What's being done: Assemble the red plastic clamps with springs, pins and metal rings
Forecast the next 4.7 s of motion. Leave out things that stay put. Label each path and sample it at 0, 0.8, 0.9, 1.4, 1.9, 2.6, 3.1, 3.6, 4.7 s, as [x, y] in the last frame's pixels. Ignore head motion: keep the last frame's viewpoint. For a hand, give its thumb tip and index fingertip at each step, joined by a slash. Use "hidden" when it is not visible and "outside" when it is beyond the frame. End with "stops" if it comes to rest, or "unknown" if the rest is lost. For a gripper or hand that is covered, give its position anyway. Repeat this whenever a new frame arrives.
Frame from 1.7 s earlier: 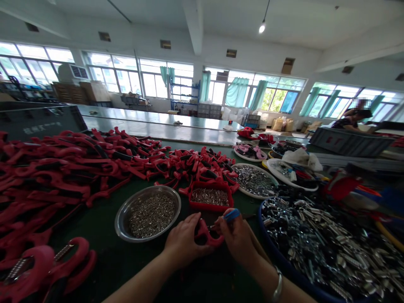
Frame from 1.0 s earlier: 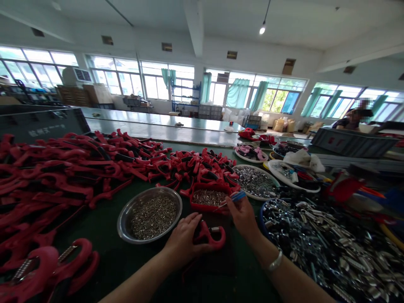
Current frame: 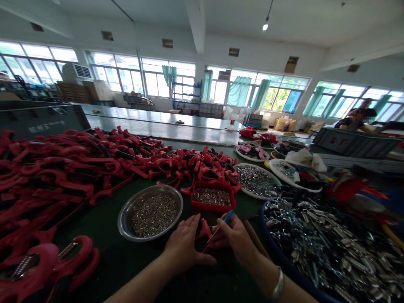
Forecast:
red plastic clamp: [208, 237] [211, 240] [211, 241] [195, 245] [195, 245] [195, 245] [195, 245] [195, 245] [213, 243]
blue-handled pin tool: [226, 221] [237, 214] [237, 215] [232, 180] [234, 185] stops
left hand: [214, 264]/[198, 215] [212, 249]/[199, 215] [212, 247]/[199, 215] [164, 211]/[164, 205] [160, 216]/[161, 213] [155, 208]/[154, 209] [168, 202]/[166, 205] [171, 200]/[167, 203] [208, 227]/[209, 227]
right hand: [219, 215]/[224, 218] [230, 211]/[231, 212] [231, 210]/[232, 211] [229, 185]/[232, 182] unknown

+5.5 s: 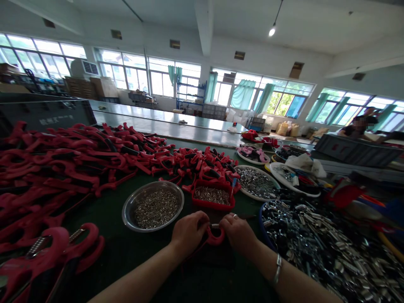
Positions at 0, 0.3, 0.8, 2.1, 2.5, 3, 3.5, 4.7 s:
left hand: [207, 224]/[208, 223] [217, 217]/[214, 211] [216, 213]/[216, 213] [206, 221]/[209, 227] [207, 225]/[210, 229] [208, 226]/[207, 232] [205, 230]/[213, 222] [199, 246]/[216, 228]
right hand: [226, 227]/[220, 230] [221, 216]/[216, 215] [215, 217]/[211, 219] [219, 244]/[206, 230] [220, 249]/[208, 231] [221, 250]/[209, 230] [242, 254]/[230, 236] unknown

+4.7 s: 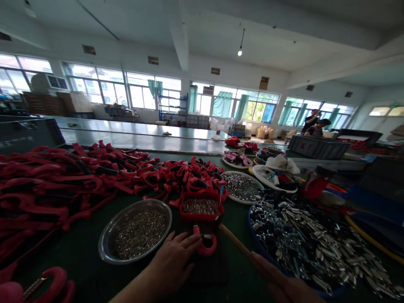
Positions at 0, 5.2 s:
left hand: [190, 259]/[207, 237] [155, 193]/[152, 191]

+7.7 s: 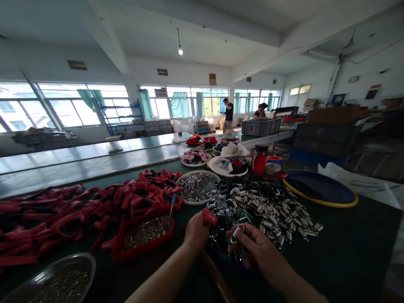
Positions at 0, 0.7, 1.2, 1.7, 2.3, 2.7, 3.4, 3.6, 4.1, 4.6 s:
red plastic clamp handle: [208, 219] [166, 285] outside outside outside outside [139, 282] [140, 281] [145, 276] [144, 267]
metal coil spring: [236, 233] [194, 266] [176, 289] outside outside outside hidden hidden hidden hidden
left hand: [210, 221]/[212, 221] [186, 267]/[185, 267] [170, 293]/[167, 293] outside outside outside [139, 255]/[152, 259] [139, 257]/[154, 259] [148, 256]/[158, 270] [157, 256]/[160, 262]
right hand: [236, 229]/[233, 229] [197, 260]/[197, 261] [178, 289]/[184, 283] outside outside outside [223, 204]/[224, 203] [222, 206]/[222, 208] [148, 270]/[146, 259] [162, 262]/[162, 248]

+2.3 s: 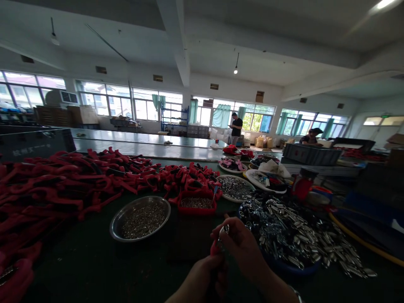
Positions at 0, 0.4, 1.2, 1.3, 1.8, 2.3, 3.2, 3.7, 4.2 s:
red plastic clamp handle: [216, 251] [214, 251] [200, 226] [200, 226] [203, 225] [202, 220] [201, 221] [196, 223] [195, 230]
metal coil spring: [224, 231] [218, 231] hidden hidden hidden hidden [211, 213] [202, 211] [202, 215]
left hand: [223, 251]/[226, 265] [221, 251]/[223, 265] [201, 210]/[207, 217] [202, 212]/[208, 219] [206, 214]/[210, 226] [211, 217]/[210, 223] [203, 212]/[205, 218] [191, 220]/[203, 228] [192, 231]/[198, 239]
right hand: [222, 231]/[221, 229] [214, 231]/[214, 232] [261, 207]/[262, 207] [260, 207]/[259, 209] [207, 220]/[205, 215] [215, 222]/[212, 215] [217, 212]/[214, 205] [202, 233]/[195, 225] [202, 248]/[194, 245]

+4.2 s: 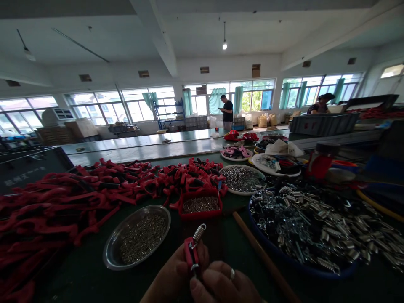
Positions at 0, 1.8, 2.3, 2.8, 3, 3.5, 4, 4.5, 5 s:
red plastic clamp handle: [191, 256] [198, 240] [196, 243] [195, 246] [173, 245] [182, 258] [185, 271] [191, 277] [199, 287]
metal coil spring: [199, 232] [211, 239] [201, 243] [191, 248] [186, 250] [196, 239] [195, 256] [204, 259] [206, 259]
left hand: [184, 263]/[198, 264] [205, 230]/[208, 236] unknown

